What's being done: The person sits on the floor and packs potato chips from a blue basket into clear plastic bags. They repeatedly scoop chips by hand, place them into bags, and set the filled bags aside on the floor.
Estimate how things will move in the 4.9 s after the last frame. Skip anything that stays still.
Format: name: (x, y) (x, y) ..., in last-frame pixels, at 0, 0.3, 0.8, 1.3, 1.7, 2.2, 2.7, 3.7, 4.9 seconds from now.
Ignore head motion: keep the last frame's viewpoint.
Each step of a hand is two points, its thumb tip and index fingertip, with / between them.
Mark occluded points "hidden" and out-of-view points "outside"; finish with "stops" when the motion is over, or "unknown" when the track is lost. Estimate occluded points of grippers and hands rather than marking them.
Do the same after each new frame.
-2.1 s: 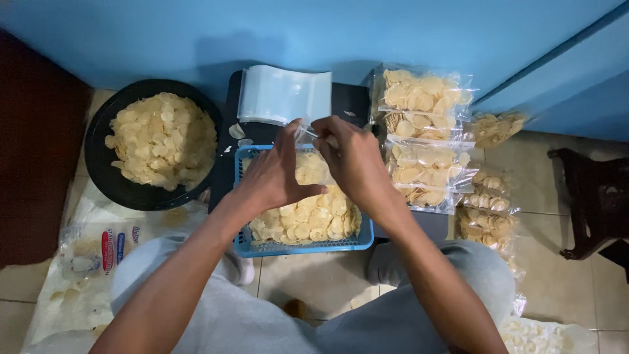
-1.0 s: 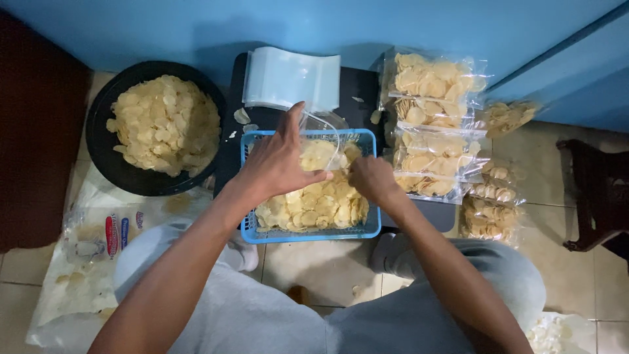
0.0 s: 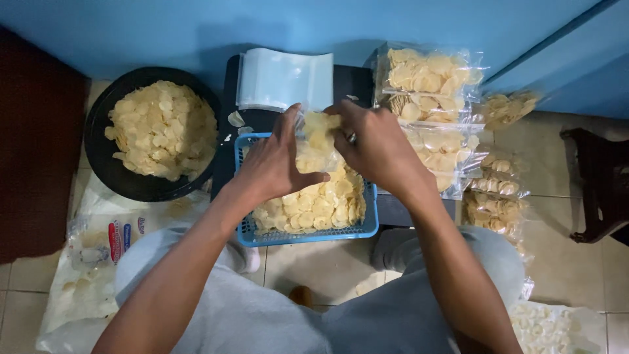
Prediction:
right hand: (336, 134)/(333, 120) (322, 129)/(325, 123) (316, 133)/(315, 132) (356, 118)/(355, 114) (340, 187)/(349, 180) (347, 170)/(355, 167) (329, 122)/(339, 107) (312, 129)/(315, 126) (339, 189)/(348, 183)

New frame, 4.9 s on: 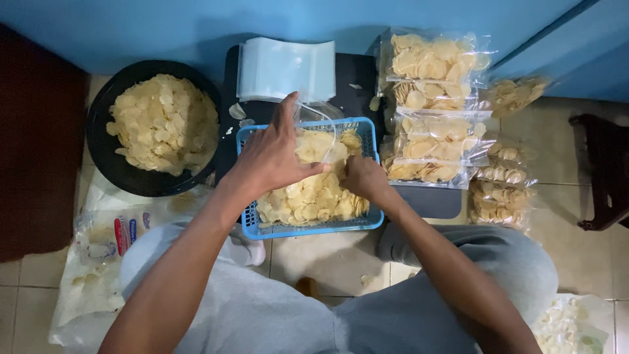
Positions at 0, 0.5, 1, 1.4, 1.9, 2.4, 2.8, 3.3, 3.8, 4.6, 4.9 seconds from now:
clear plastic bag: (316, 138) (315, 137) (316, 138) (318, 141) (308, 130) (294, 135) (307, 143) (311, 138) (319, 143) (333, 145) (335, 145)
handful of potato chips: hidden hidden (362, 100) (321, 115) hidden hidden hidden hidden hidden hidden hidden
handful of potato chips: hidden hidden hidden hidden hidden hidden hidden hidden (360, 132) (338, 127) (336, 121)
left hand: (321, 164)/(300, 95) (322, 166)/(300, 92) (322, 168)/(300, 93) (329, 171)/(305, 95) (328, 158)/(292, 81) (313, 152)/(269, 88) (318, 170)/(288, 98) (325, 162)/(289, 91) (332, 176)/(301, 96) (344, 174)/(324, 96) (346, 172)/(325, 95)
right hand: (342, 180)/(351, 173) (339, 168)/(344, 161) (358, 112)/(361, 103) (331, 117)/(334, 110) (329, 97)/(314, 92) (367, 140)/(373, 148) (351, 205)/(358, 195) (355, 185)/(356, 179) (357, 144)/(357, 125) (342, 127)/(345, 117) (348, 129)/(349, 112)

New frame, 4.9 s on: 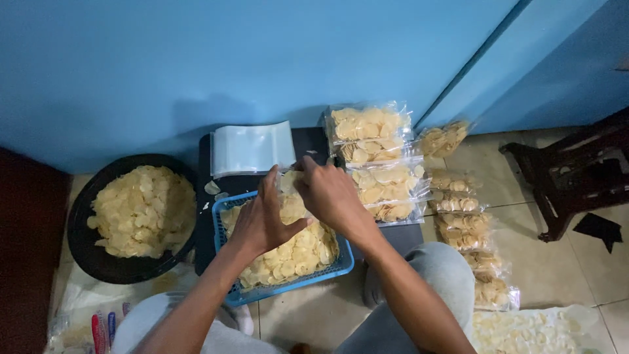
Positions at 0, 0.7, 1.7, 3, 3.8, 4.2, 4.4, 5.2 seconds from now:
left hand: (305, 222)/(278, 164) (304, 226)/(280, 167) (294, 219)/(255, 169) (303, 232)/(280, 172) (302, 232)/(277, 172) (299, 232)/(272, 172) (292, 222)/(259, 168) (288, 233)/(266, 173)
right hand: (301, 186)/(300, 173) (298, 189)/(302, 192) (327, 224)/(330, 225) (301, 188)/(304, 182) (301, 192)/(294, 192) (330, 191)/(336, 191) (323, 225)/(330, 222) (323, 176)/(325, 165)

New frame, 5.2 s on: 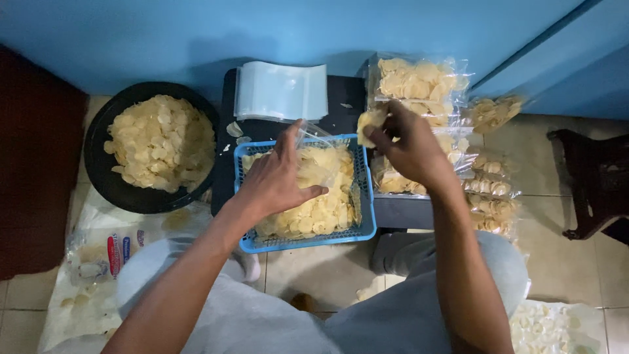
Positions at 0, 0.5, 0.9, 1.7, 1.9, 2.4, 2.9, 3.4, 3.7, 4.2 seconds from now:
handful of potato chips: (371, 126) (336, 138) (328, 144) hidden hidden hidden hidden hidden hidden hidden
handful of potato chips: hidden hidden hidden hidden hidden hidden hidden (362, 121) (323, 146) (321, 146)
right hand: (368, 133)/(372, 121) (338, 142)/(346, 138) (337, 147)/(338, 146) (325, 152)/(322, 151) (332, 154)/(321, 155) (352, 156)/(352, 156) (344, 169)/(345, 158) (368, 124)/(373, 110) (335, 146)/(338, 137) (335, 151)/(332, 148)

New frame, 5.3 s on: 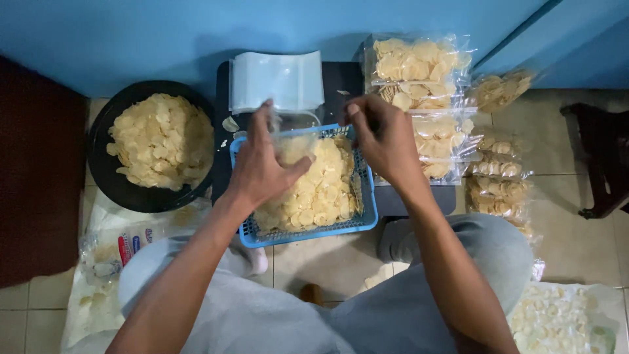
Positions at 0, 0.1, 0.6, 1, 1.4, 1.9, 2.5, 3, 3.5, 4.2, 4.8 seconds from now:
clear plastic bag: (294, 141) (292, 142) (286, 143) (273, 134) (290, 147) (297, 147) (301, 149) (305, 155) (305, 152) (303, 151) (308, 147)
handful of potato chips: hidden hidden hidden hidden hidden hidden (350, 115) (307, 136) (305, 137) hidden hidden
left hand: (312, 161)/(273, 101) (307, 160)/(266, 100) (304, 161)/(259, 101) (294, 159)/(244, 97) (300, 172)/(267, 103) (303, 174)/(274, 106) (308, 175)/(279, 108) (316, 177)/(293, 107) stops
right hand: (351, 108)/(344, 112) (352, 126)/(353, 132) (314, 219)/(328, 169) (341, 178)/(339, 150) (356, 150)/(346, 132) (333, 176)/(334, 161) (345, 119)/(344, 109) (317, 139)/(314, 130) (316, 135)/(310, 130) (309, 133)/(300, 131) (327, 122)/(317, 120)

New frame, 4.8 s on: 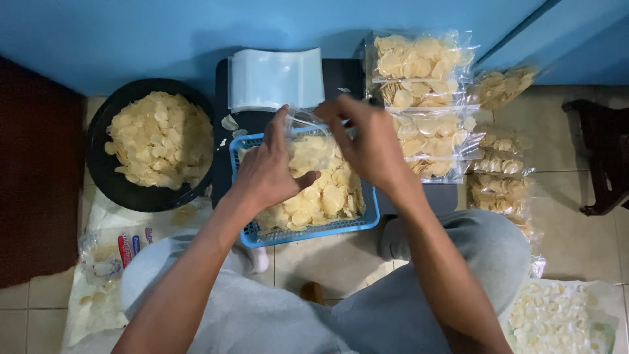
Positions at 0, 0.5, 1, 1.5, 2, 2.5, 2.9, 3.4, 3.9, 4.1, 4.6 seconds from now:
handful of potato chips: hidden hidden (346, 147) (311, 130) (310, 125) (302, 128) (303, 127) hidden hidden hidden hidden
left hand: (318, 178)/(290, 106) (308, 175)/(283, 104) (305, 180)/(280, 108) (316, 178)/(287, 106) stops
right hand: (329, 120)/(320, 118) (346, 171)/(348, 170) (353, 151)/(358, 146) (307, 140)/(325, 130) (317, 133)/(321, 128) (314, 131)/(319, 128) (313, 132)/(323, 130) (319, 140)/(314, 142) (317, 145)/(305, 143) (323, 139)/(317, 133) (318, 145)/(311, 147)

